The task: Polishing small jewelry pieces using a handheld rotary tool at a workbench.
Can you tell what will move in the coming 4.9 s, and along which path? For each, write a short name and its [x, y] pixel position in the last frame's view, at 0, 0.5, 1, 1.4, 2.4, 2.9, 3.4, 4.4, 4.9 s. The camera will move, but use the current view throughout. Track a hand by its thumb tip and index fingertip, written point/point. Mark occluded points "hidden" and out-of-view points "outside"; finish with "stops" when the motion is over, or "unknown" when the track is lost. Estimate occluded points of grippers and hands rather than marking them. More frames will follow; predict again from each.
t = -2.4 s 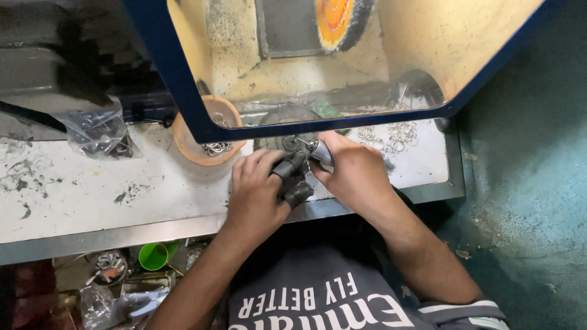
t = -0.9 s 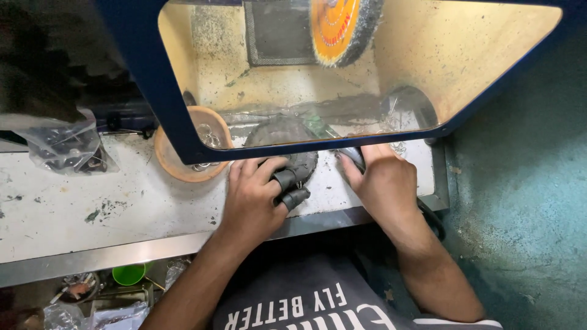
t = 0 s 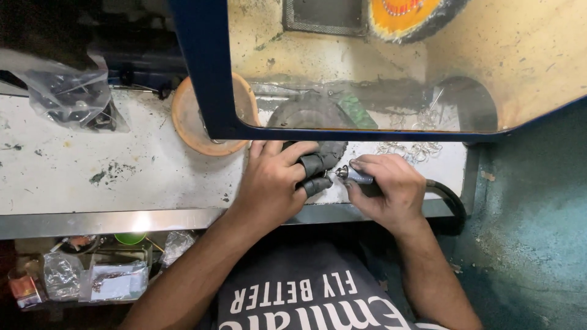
left hand: [299, 176]/[308, 175] [300, 180]/[307, 176] [325, 181]/[315, 172] [326, 180]/[317, 171] [336, 179]/[326, 166] [333, 177]/[325, 167] [332, 178]/[322, 168] [332, 178]/[323, 168] [314, 175]/[320, 170]

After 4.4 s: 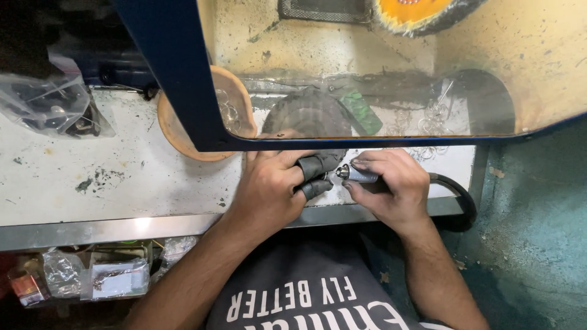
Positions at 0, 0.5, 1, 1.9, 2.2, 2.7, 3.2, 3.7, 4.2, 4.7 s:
silver rotary tool handpiece: [360, 174] [360, 175] [360, 176] [362, 174] [362, 174] [360, 174] [359, 176] [404, 181] [409, 175] [409, 174]
small worn brush wheel bit: hidden hidden hidden hidden hidden hidden hidden [373, 165] [380, 157] [381, 156]
left hand: [333, 182]/[324, 171] [314, 178]/[320, 173] [317, 177]/[321, 171] [333, 182]/[323, 173] [330, 181]/[322, 172] [319, 177]/[318, 174] [311, 178]/[320, 174] [314, 180]/[307, 173] [307, 182]/[307, 179] [311, 183]/[310, 180]
right hand: [344, 177]/[357, 166] [344, 178]/[357, 167] [343, 182]/[357, 170] [344, 177]/[357, 166] [344, 178]/[356, 166] [344, 178]/[357, 168] [343, 180]/[355, 170] [384, 180]/[402, 174] [389, 175]/[414, 169] [391, 173]/[414, 167]

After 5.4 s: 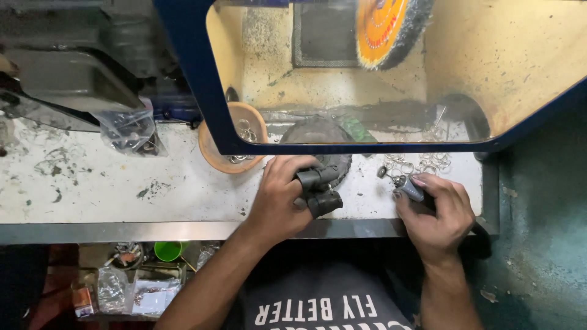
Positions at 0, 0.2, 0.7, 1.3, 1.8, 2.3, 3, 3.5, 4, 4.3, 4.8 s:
silver rotary tool handpiece: [411, 188] [411, 189] [411, 192] [431, 207] [443, 230] [449, 247] [462, 262] [366, 255] [364, 270] [427, 230] [376, 182]
small silver ring: [329, 188] [324, 200] hidden hidden hidden hidden hidden hidden hidden hidden hidden
small worn brush wheel bit: [382, 171] [381, 173] [380, 173] [407, 185] [439, 216] [446, 235] [460, 255] [347, 250] [344, 266] [422, 216] [413, 221]
black rubber thumb guard: [325, 203] [317, 216] [232, 175] [295, 224] [295, 225] [294, 222] [294, 218] [322, 238] [318, 265] [388, 208] [336, 167]
black rubber finger guard: [316, 178] [308, 191] [211, 158] [295, 211] [294, 210] [292, 207] [289, 207] [312, 197] [331, 225] [276, 210] [305, 167]
left hand: [334, 199]/[322, 185] [331, 215]/[318, 186] [231, 166]/[218, 156] [279, 222]/[283, 218] [300, 219]/[297, 212] [303, 219]/[300, 206] [296, 215]/[296, 207] [336, 233]/[333, 187] [337, 264]/[353, 222] [279, 239]/[283, 220] [314, 189]/[301, 181]
right hand: [396, 187]/[415, 183] [403, 188]/[416, 182] [405, 189]/[415, 184] [422, 210]/[444, 196] [443, 240]/[455, 226] [451, 255]/[464, 242] [470, 274]/[461, 259] [343, 251]/[364, 239] [337, 271]/[351, 250] [400, 225]/[425, 211] [358, 185]/[377, 162]

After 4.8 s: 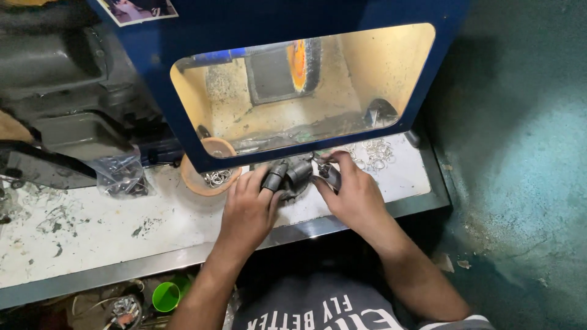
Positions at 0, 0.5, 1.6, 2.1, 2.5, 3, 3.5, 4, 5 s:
silver rotary tool handpiece: [330, 175] [363, 215] [298, 224] [286, 218] [280, 220] [274, 219] [277, 218] [285, 221] [295, 219]
black-handled chuck key: [413, 138] [413, 138] [413, 138] [421, 128] [442, 148] [435, 161] [332, 203] [303, 207] [318, 211]
small worn brush wheel bit: [364, 200] [355, 205] [272, 212] [260, 200] [259, 201] [259, 194] [259, 196] [266, 200] [292, 195]
left hand: [282, 192]/[272, 190] [279, 190]/[272, 187] [316, 236]/[321, 226] [281, 221]/[307, 207] [270, 211]/[295, 213] [262, 216]/[283, 203] [255, 208]/[284, 203] [267, 212]/[290, 201] [296, 213]/[299, 204]
right hand: [317, 181]/[327, 159] [352, 219]/[358, 195] [375, 183]/[373, 169] [409, 127]/[415, 118] [459, 149]/[452, 136] [437, 172]/[444, 162] [331, 212]/[331, 197] [306, 216]/[304, 204] [320, 217]/[313, 206]

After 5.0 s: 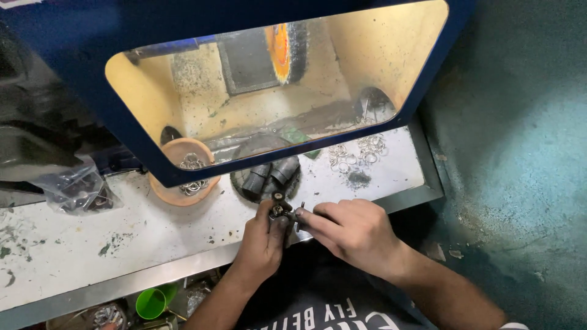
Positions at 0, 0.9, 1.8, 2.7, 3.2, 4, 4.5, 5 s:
silver rotary tool handpiece: [283, 223] [281, 231] [293, 246] [267, 235] [273, 214] [281, 215] [278, 225] [276, 227]
black-handled chuck key: [307, 218] [313, 222] [345, 176] stops
small worn brush wheel bit: [278, 196] [282, 201] hidden [378, 125] stops
clear plastic bag of bits: [78, 189] [78, 189] [78, 189] [78, 189] [78, 189] [72, 199] [87, 190] [80, 206]
left hand: [283, 217]/[285, 205] [284, 225]/[296, 215] [300, 240]/[312, 238] [273, 223]/[280, 224] [205, 253]/[199, 225] [56, 224]/[64, 204] [50, 200]/[65, 199] [56, 213]/[59, 224]
right hand: [310, 224]/[302, 213] [320, 230]/[317, 219] [303, 231]/[297, 225] [388, 153]/[384, 147] [284, 239]/[273, 220] [285, 243]/[275, 221] [284, 252]/[274, 234] [281, 254]/[275, 240]

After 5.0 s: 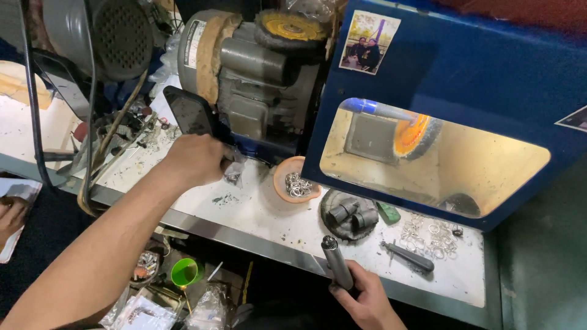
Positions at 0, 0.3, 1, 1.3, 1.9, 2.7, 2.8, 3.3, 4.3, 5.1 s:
black bristle wheel bit: hidden hidden hidden hidden [251, 187] [314, 212] [314, 212] [316, 215] [320, 222] [319, 215]
clear plastic bag of bits: [233, 167] [229, 167] [232, 163] [244, 156] stops
left hand: [222, 163]/[215, 170] [212, 157]/[212, 164] [225, 161]/[226, 163] [221, 144]/[227, 138] [246, 186]/[250, 184] [307, 212]/[309, 207] [307, 212]/[309, 207] [308, 215]/[310, 208] [331, 246]/[349, 243] [324, 228]/[336, 242]
right hand: [330, 285]/[329, 272] [331, 286]/[329, 269] [329, 288]/[328, 268] [329, 288]/[328, 268] [330, 287]/[329, 270] [338, 278]/[331, 268] [337, 279]/[331, 268] [337, 282]/[331, 270] [337, 284]/[347, 284] [410, 272]/[421, 255]

